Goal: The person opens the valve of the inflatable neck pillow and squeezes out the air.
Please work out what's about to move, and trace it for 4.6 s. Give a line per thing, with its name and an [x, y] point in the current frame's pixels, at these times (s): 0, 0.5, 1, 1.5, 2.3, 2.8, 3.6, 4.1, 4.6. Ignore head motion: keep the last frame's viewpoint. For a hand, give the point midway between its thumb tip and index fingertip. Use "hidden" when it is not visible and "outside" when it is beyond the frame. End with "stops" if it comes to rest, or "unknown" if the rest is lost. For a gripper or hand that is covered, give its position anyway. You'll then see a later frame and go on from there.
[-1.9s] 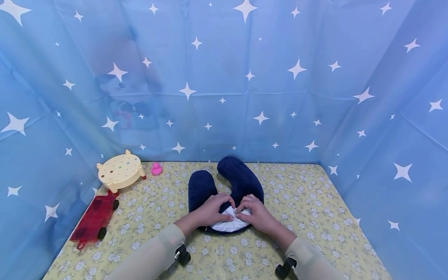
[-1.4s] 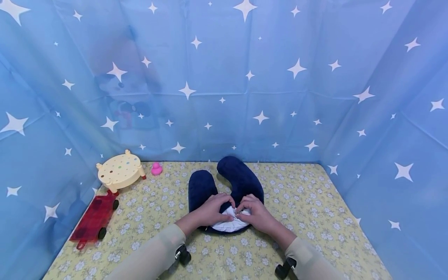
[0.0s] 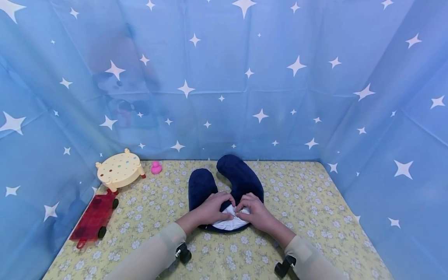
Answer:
left hand: [240, 213] [240, 213] [240, 213] [240, 213] [210, 169] [214, 173] [226, 202] [225, 207] [229, 215]

